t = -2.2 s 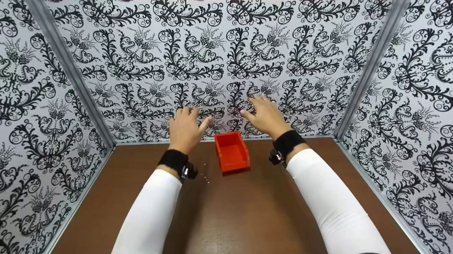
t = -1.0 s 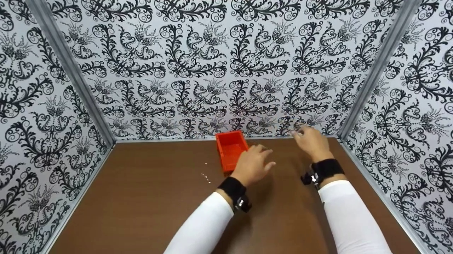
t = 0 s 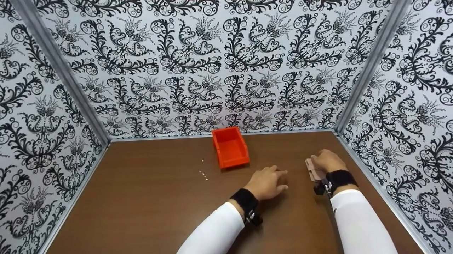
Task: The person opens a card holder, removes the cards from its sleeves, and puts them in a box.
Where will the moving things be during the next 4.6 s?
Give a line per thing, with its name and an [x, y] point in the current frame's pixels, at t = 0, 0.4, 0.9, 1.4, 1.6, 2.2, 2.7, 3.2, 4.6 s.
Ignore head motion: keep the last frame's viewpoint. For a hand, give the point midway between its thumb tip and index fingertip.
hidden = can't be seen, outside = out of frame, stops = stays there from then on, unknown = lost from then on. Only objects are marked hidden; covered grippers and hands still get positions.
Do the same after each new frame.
pink card holder: [314, 170] [301, 173] [274, 176] [256, 186] [251, 189] [237, 195] stops
left hand: [289, 181] [283, 180] [266, 182] [250, 191] [246, 192] [237, 198] stops
right hand: [318, 157] [304, 164] [277, 170] [260, 179] [255, 182] [242, 187] stops

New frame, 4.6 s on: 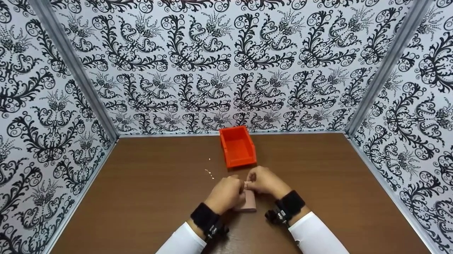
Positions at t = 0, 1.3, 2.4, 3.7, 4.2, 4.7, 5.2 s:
pink card holder: [247, 198] [244, 197] [241, 197] [257, 194] stops
left hand: [241, 197] [230, 198] [233, 196] [237, 200] stops
right hand: [248, 188] [246, 187] [240, 194] [273, 185] [275, 187] [274, 187] [265, 188]

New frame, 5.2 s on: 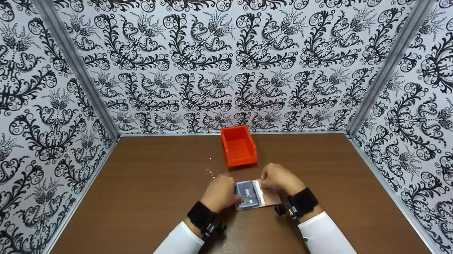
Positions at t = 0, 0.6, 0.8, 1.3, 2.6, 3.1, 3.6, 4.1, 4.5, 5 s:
black VIP card: [248, 194] [248, 194] [247, 194] [247, 193] [250, 191] [252, 192] [254, 190] [265, 182] [257, 166] [247, 150]
right hand: [266, 187] [262, 187] [262, 187] [263, 187] [256, 186] [255, 190] [256, 189] [267, 180] [261, 166] [249, 150]

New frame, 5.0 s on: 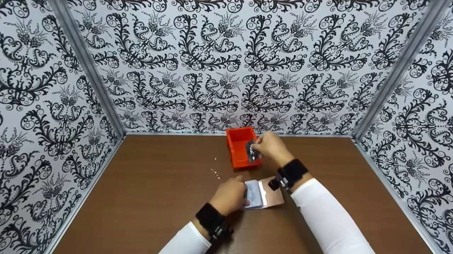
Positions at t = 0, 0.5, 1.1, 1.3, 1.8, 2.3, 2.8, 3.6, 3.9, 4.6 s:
black VIP card: [253, 151] [246, 149] [242, 152] [240, 153] stops
right hand: [255, 151] [251, 148] [244, 151] [244, 154] [245, 154] [246, 154] [250, 169] [260, 187] [260, 191] [257, 187]

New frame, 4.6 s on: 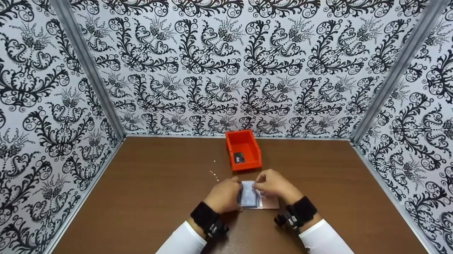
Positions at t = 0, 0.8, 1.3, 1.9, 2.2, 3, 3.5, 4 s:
right hand: [256, 189] [255, 189] [254, 189] [249, 192] [251, 190] [264, 185] [265, 187] [264, 190]

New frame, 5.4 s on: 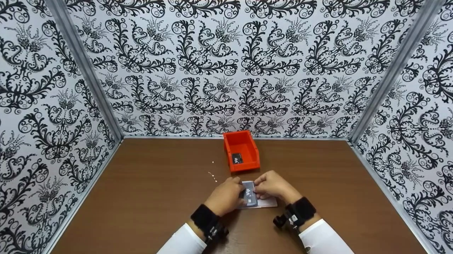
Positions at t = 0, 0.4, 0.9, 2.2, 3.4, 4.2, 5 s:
black VIP card: [249, 194] [250, 193] [250, 193] [262, 183] [242, 149] [237, 156] [237, 158]
right hand: [254, 191] [255, 190] [255, 188] [266, 183] [244, 151] [242, 155] [249, 152]

